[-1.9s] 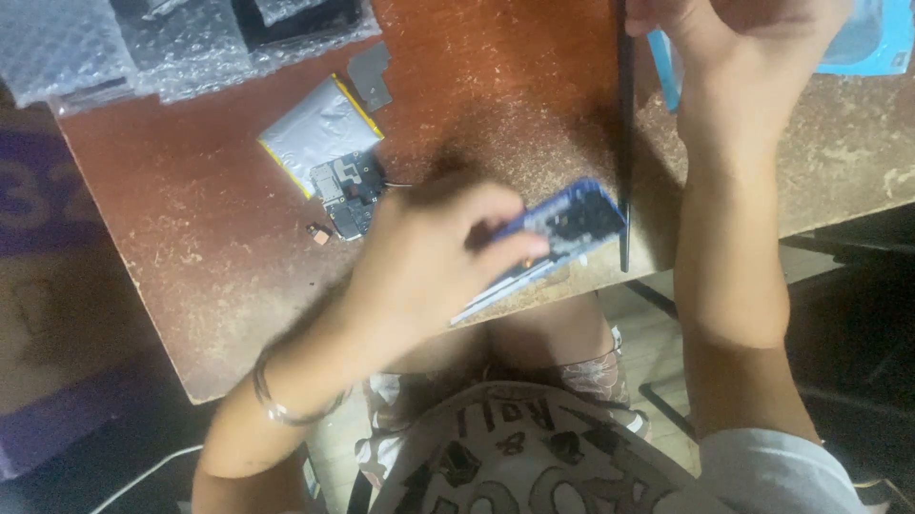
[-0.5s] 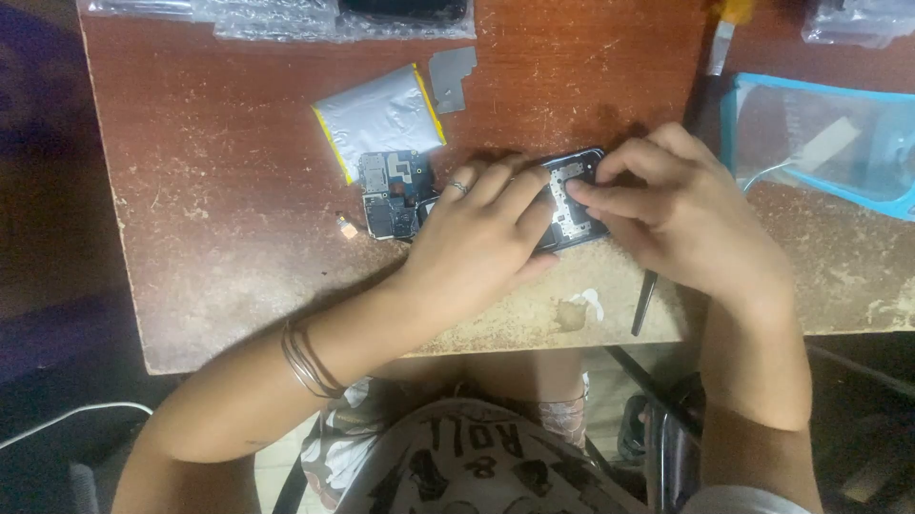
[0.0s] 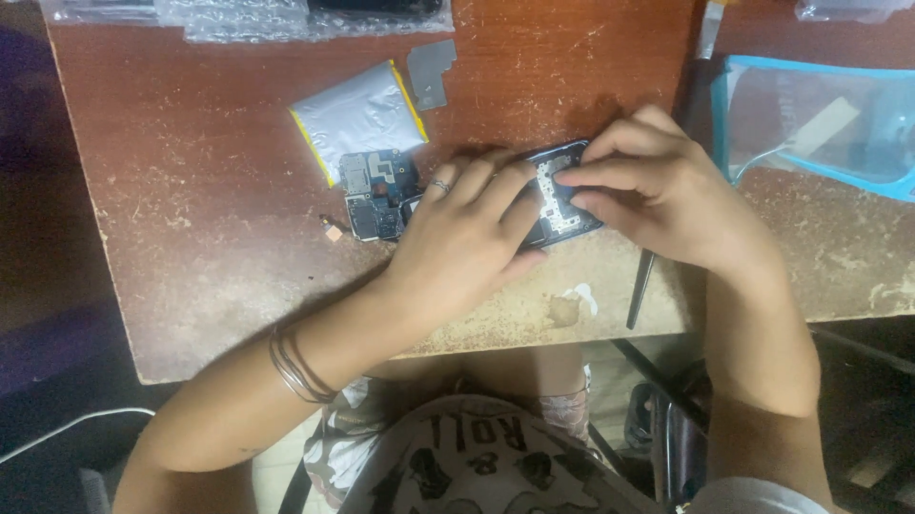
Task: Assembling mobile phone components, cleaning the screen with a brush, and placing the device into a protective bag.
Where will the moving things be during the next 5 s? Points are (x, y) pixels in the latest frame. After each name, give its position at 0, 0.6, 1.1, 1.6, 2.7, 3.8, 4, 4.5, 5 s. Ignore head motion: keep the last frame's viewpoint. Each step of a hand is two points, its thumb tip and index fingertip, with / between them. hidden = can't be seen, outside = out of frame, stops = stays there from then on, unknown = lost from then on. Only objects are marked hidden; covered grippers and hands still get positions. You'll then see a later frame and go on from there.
phone circuit board: (379, 194) (379, 194) (379, 194) (381, 193) (417, 202) (560, 208) (558, 203) stops
left hand: (533, 260)/(527, 194) (535, 260)/(528, 191) (538, 260)/(541, 194) (428, 222)/(375, 145) (415, 247)/(392, 232) (555, 227)/(553, 202) (549, 221)/(547, 179) (548, 211)/(542, 165) (563, 262)/(574, 163)
right hand: (576, 197)/(556, 173) (567, 188)/(566, 181) (593, 183)/(590, 170) (600, 226)/(589, 180) (583, 201)/(590, 170) (608, 214)/(622, 242) (604, 206)/(625, 236) (608, 195)/(628, 220) (606, 192)/(621, 200)

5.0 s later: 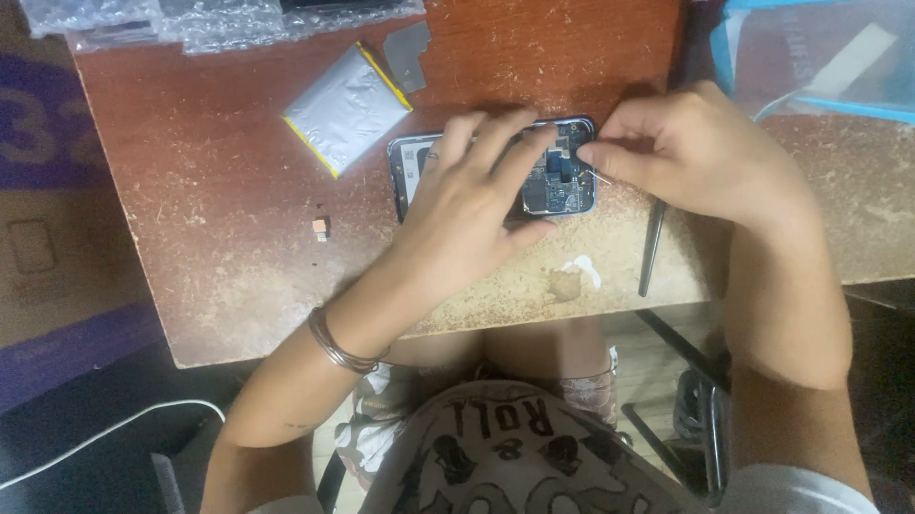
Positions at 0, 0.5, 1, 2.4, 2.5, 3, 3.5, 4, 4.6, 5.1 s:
phone circuit board: (555, 170) (565, 166) (530, 101) (410, 259) (412, 258) (411, 254) (410, 250) (407, 246) (402, 235) (421, 239)
small copper-backed camera module: (320, 228) (320, 228) (320, 228) (558, 157) (557, 157) (547, 155) (553, 156) (551, 204) (477, 213) (487, 90)
left hand: (551, 232)/(548, 128) (550, 220)/(542, 130) (487, 156)/(474, 124) (337, 262)/(363, 256) (347, 266)/(363, 257) (348, 263)/(365, 253) (355, 262)/(369, 256) (348, 260)/(361, 247) (355, 262)/(355, 239) (377, 266)/(375, 248)
right hand: (588, 156)/(607, 164) (593, 141)/(602, 161) (643, 89)/(653, 104) (569, 147)/(576, 146) (570, 154)/(573, 145) (552, 153)/(548, 154) (535, 170)/(559, 145) (533, 211)/(555, 196) (461, 226)/(478, 204) (498, 112)/(511, 79)

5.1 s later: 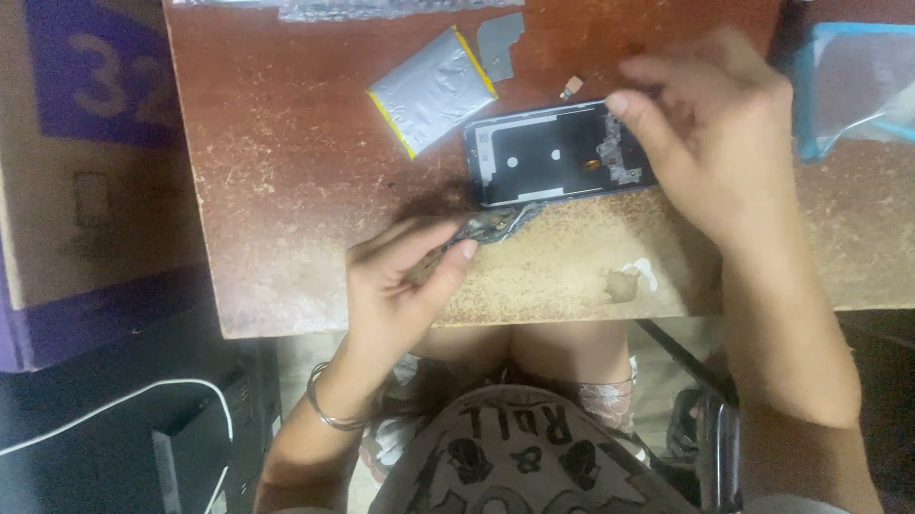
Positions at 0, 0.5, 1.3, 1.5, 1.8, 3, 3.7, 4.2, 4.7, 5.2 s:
blue phone frame: (566, 151) (566, 151) (574, 139) (571, 140) (570, 140) (573, 140) stops
phone circuit board: (493, 226) (653, 131) (642, 134) (640, 133) (640, 131) (643, 131) (644, 126) (661, 128) (656, 131) (671, 123)
left hand: (470, 245)/(469, 227) (628, 209)/(671, 74) (625, 198)/(635, 126) (618, 200)/(635, 123) (617, 204)/(637, 97) (629, 206)/(633, 124) (642, 199)/(643, 114) (637, 147)/(629, 58) (636, 136)/(641, 97) (636, 189)/(638, 136)
right hand: (609, 103)/(621, 73) (683, 152)/(670, 94) (676, 127)/(683, 114) (676, 123)/(682, 113) (675, 121)/(682, 109) (685, 113)/(693, 105) (708, 110)/(704, 92) (689, 142)/(694, 119) (688, 141)/(697, 120) (705, 127)/(712, 109)

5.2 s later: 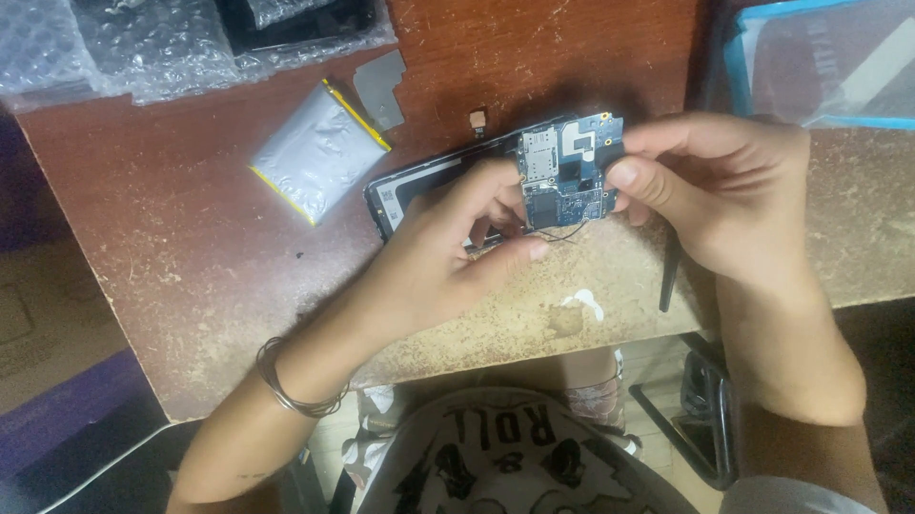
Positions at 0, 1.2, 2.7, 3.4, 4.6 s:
phone circuit board: (570, 171) (556, 177) (573, 208) (571, 207) (559, 177)
left hand: (539, 252)/(534, 191) (529, 237)/(519, 131) (490, 225)/(545, 171) (510, 239)/(541, 177) (536, 228)/(529, 121)
right hand: (610, 170)/(617, 147) (599, 184)/(592, 163) (618, 179)/(605, 159) (619, 161)/(647, 104) (586, 132)/(578, 127)

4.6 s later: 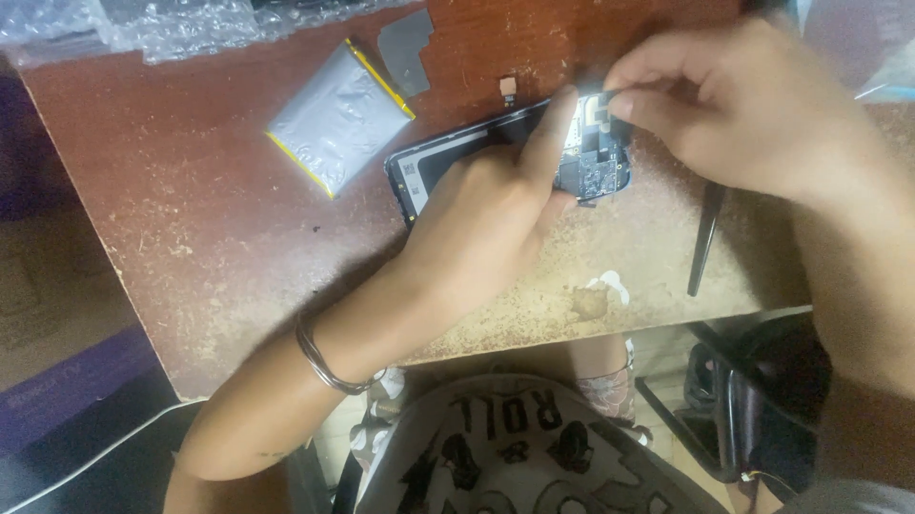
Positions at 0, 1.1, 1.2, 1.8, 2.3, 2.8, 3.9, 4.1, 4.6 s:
left hand: (563, 204)/(563, 87) (580, 204)/(548, 100) (579, 202)/(556, 96) (584, 196)/(570, 138) (571, 193)/(595, 153) (563, 210)/(579, 203) (618, 274)/(616, 200) (572, 208)/(570, 191) (538, 188)/(517, 193)
right hand: (622, 100)/(613, 96) (596, 86)/(607, 88) (597, 94)/(605, 86) (596, 148)/(609, 86) (600, 145)/(611, 91) (598, 147)/(607, 98) (605, 156)/(611, 100) stops

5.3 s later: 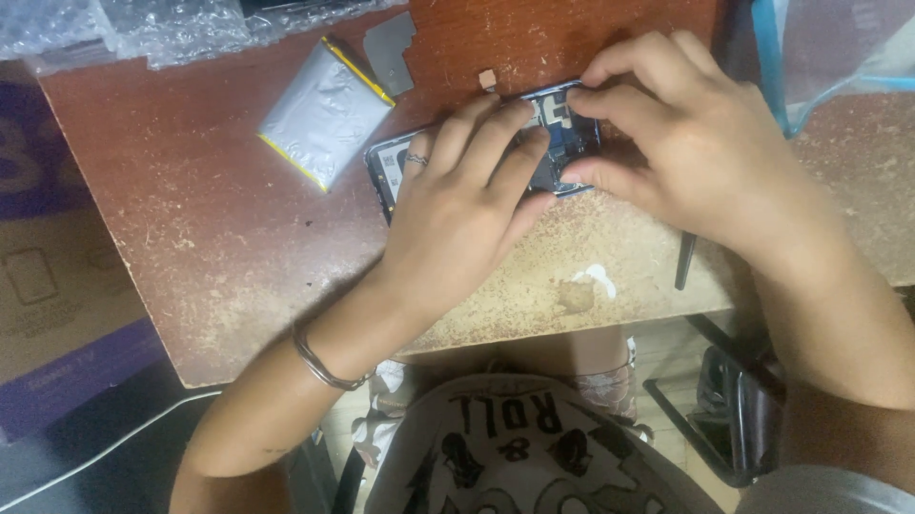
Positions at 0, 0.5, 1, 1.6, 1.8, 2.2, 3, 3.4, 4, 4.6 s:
blue phone frame: (483, 157) (484, 156) (479, 167) (469, 196) (468, 198) (469, 202) (457, 207) stops
phone circuit board: (558, 141) (559, 142) (454, 139) stops
silver battery with yellow edges: (326, 114) (326, 114) (326, 114) (326, 114) (326, 114) (326, 114) (235, 102) (181, 133) (158, 149) (158, 149)
thin grey notched plate: (389, 51) (389, 51) (389, 51) (389, 51) (389, 51) (389, 51) (379, 52) (392, 44) (411, 58) (391, 129)
small copper-backed camera module: (488, 80) (488, 80) (488, 80) (534, 19) (565, 22) (551, 39) hidden hidden hidden hidden
left hand: (548, 199)/(537, 135) (541, 201)/(529, 136) (410, 232)/(390, 178) (385, 295)/(381, 282) (424, 310)/(384, 319) (472, 329)/(482, 315) (248, 172)/(159, 93) (188, 181)/(138, 136) (274, 120)/(253, 86) (290, 113)/(278, 110)
right hand: (568, 179)/(579, 96) (577, 194)/(573, 91) (550, 84)/(535, 63) (531, 24)/(551, 26) outside/(585, 23) (545, 77)/(563, 67) (379, 81)/(385, 77) (457, 4)/(471, 18) (412, 89)/(427, 19) (423, 115)/(438, 146)

